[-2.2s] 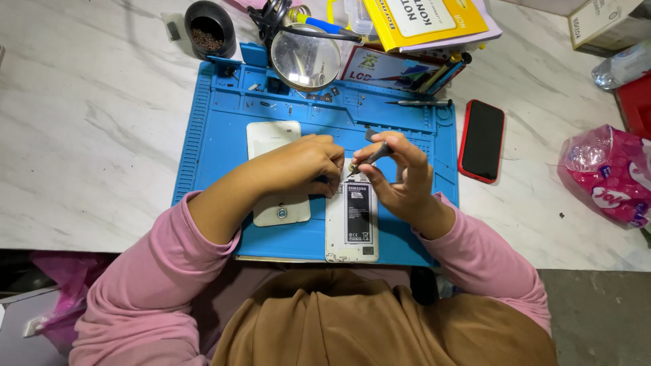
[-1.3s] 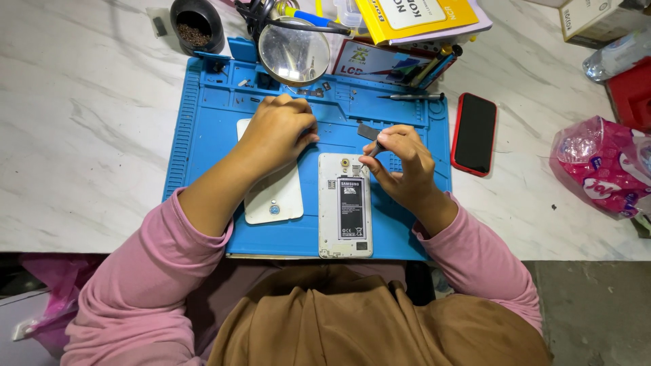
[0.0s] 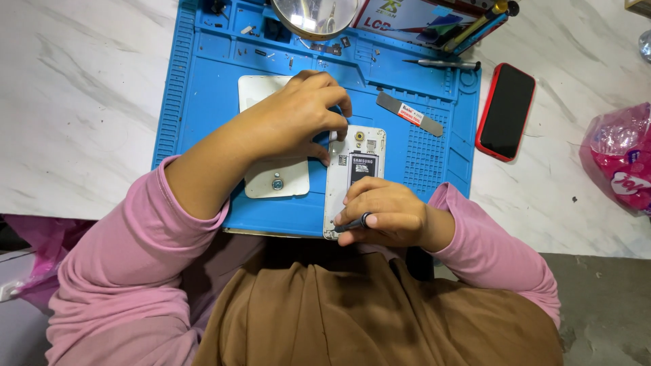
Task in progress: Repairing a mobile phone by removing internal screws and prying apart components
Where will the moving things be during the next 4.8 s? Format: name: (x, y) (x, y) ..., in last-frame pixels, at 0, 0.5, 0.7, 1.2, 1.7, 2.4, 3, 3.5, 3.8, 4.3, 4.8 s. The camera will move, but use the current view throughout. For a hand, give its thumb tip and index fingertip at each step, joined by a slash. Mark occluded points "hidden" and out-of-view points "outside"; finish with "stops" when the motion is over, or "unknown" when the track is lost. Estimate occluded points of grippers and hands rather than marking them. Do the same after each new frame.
gray precision screwdriver: (355, 223) (351, 235) (350, 235) (345, 237) (341, 241) (344, 232) (338, 251) (340, 243) (342, 243) (336, 238) (337, 233)
right hand: (337, 239)/(360, 224) (335, 253)/(365, 239) (334, 254)/(366, 240) (330, 251)/(358, 244) (344, 242)/(345, 238) (339, 245)/(338, 231) (341, 265)/(338, 259) (342, 250)/(346, 246) (338, 249)/(349, 251) (350, 252)/(342, 248) (356, 240)/(343, 239)

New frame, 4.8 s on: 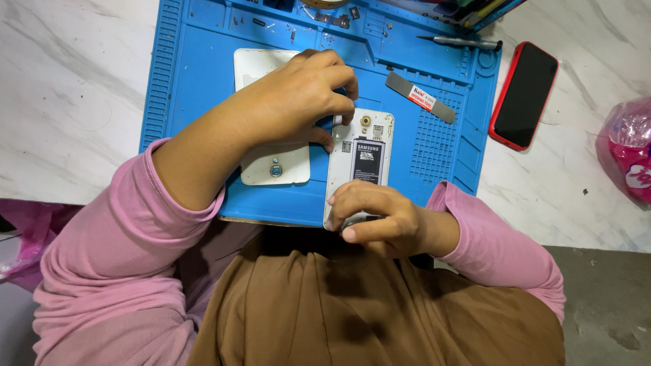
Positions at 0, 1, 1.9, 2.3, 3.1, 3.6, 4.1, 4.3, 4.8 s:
gray precision screwdriver: (342, 228) (341, 229) (351, 220) (482, 147) (464, 140) (467, 147) (407, 168) (443, 157) (478, 165)
left hand: (330, 148)/(340, 121) (330, 149)/(340, 122) (334, 160)/(345, 139) (337, 232)/(341, 227) (334, 229)/(332, 229) (348, 126)/(345, 132) (322, 74)/(326, 80) (327, 78)/(336, 82) (317, 244)/(386, 187)
right hand: (362, 236)/(349, 235) (358, 238)/(346, 234) (343, 230)/(361, 222) (457, 154)/(556, 134) (436, 149)/(527, 124) (434, 151)/(511, 130) (381, 186)/(430, 162) (409, 172)/(488, 154) (433, 183)/(541, 170)

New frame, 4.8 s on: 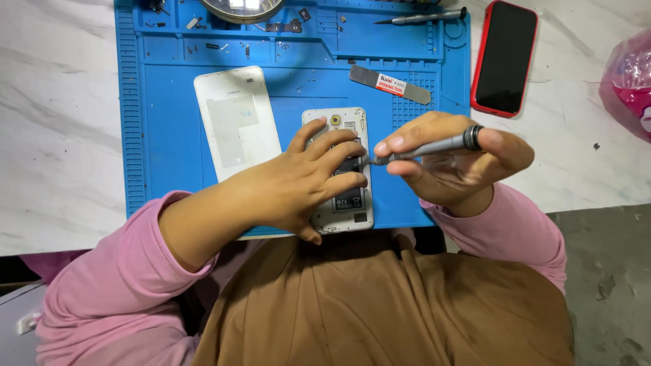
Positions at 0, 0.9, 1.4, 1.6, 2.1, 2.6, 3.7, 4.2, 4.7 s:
gray precision screwdriver: (425, 148) (351, 178) (351, 191) (350, 189) (352, 201) (353, 188) (360, 186) (353, 194) (352, 191)
opened white Samsung phone with exposed battery: (338, 170) (335, 143) stops
left hand: (308, 248)/(362, 181) (312, 202)/(326, 145) (315, 193)/(331, 141) (321, 195)/(334, 147) (347, 200)/(342, 206) (355, 200)/(348, 184) (352, 194)/(355, 195) (354, 197)/(352, 186) (354, 197)/(371, 174)
right hand: (391, 173)/(481, 143) (336, 203)/(356, 175) (337, 213)/(359, 187) (341, 201)/(354, 191) (345, 206)/(347, 214) (344, 203)/(353, 198) (348, 192)/(364, 193) (344, 202)/(357, 203) (347, 196)/(358, 197)

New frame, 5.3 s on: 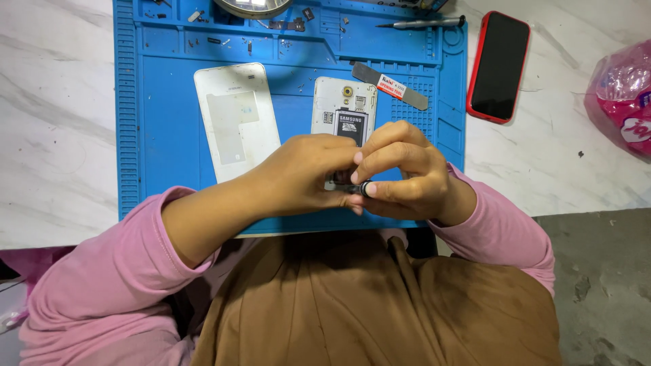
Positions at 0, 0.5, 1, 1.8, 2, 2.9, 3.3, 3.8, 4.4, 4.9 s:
gray precision screwdriver: (359, 189) (360, 187) (344, 192) (338, 179) (342, 179) (417, 139) (393, 145) (392, 148) stops
left hand: (365, 201)/(350, 181) (352, 202)/(356, 193) (342, 188)/(337, 181) (339, 183)/(335, 177) (342, 183)/(337, 178) (351, 180)/(345, 180) (352, 169)/(351, 175) (282, 90)/(286, 90) (288, 91)/(289, 93) (286, 92)/(289, 95)
right hand: (352, 198)/(365, 197) (351, 196)/(366, 195) (350, 200)/(346, 194) (340, 186)/(330, 172) (345, 188)/(338, 175) (405, 146)/(462, 125) (378, 153)/(408, 135) (375, 157)/(410, 140) (373, 161)/(414, 142) (377, 159)/(418, 144)

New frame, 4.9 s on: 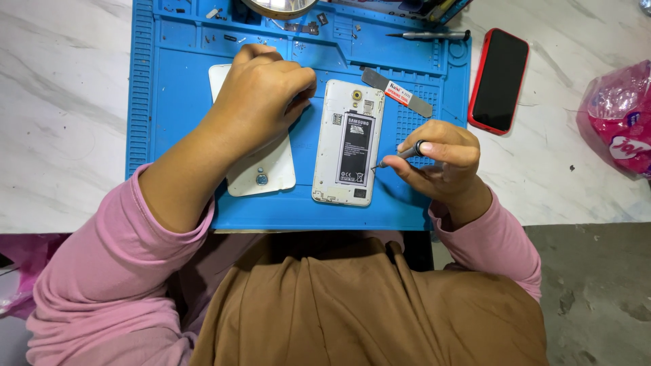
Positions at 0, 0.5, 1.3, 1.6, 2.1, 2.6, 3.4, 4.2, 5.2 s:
gray precision screwdriver: (406, 154) (401, 159) (397, 155) (395, 172) (408, 162) (409, 162) (419, 159) stops
left hand: (298, 95)/(302, 98) (297, 88)/(302, 92) (304, 82)/(310, 81) (354, 150)/(361, 143) (392, 174)/(396, 174) (394, 170)/(399, 159) (395, 165)/(403, 165) (394, 174)/(395, 161) (398, 172)/(399, 160)
right hand: (384, 162)/(428, 148) (386, 166)/(418, 157) (389, 166)/(417, 149) (387, 170)/(397, 174) (411, 166)/(412, 159) (411, 174)/(413, 168) (411, 164)/(427, 160) (405, 165)/(423, 163) (404, 165)/(421, 157)

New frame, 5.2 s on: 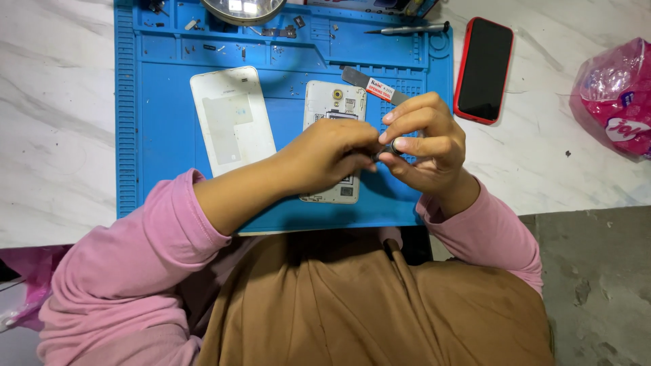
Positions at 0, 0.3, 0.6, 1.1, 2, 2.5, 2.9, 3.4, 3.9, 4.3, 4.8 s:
gray precision screwdriver: (388, 148) (388, 147) (388, 147) (385, 151) (376, 151) (382, 142) (388, 151) (353, 182) (346, 191) (345, 215) (347, 203)
left hand: (377, 166)/(377, 155) (374, 164)/(376, 158) (373, 164)/(382, 156) (381, 174)/(373, 152) (352, 169)/(349, 161) (354, 169)/(349, 163) (327, 112)/(328, 120) (295, 83)/(292, 84) (290, 80)/(289, 83) (281, 76)/(288, 78) (320, 136)/(324, 133)
right hand: (378, 158)/(392, 149) (379, 154)/(395, 145) (378, 155)/(395, 144) (376, 157)/(394, 147) (371, 157)/(376, 135) (377, 147)/(384, 116) (380, 165)/(414, 135) (345, 198)/(366, 174) (338, 206)/(358, 191) (347, 219)/(326, 213) (341, 205)/(354, 208)

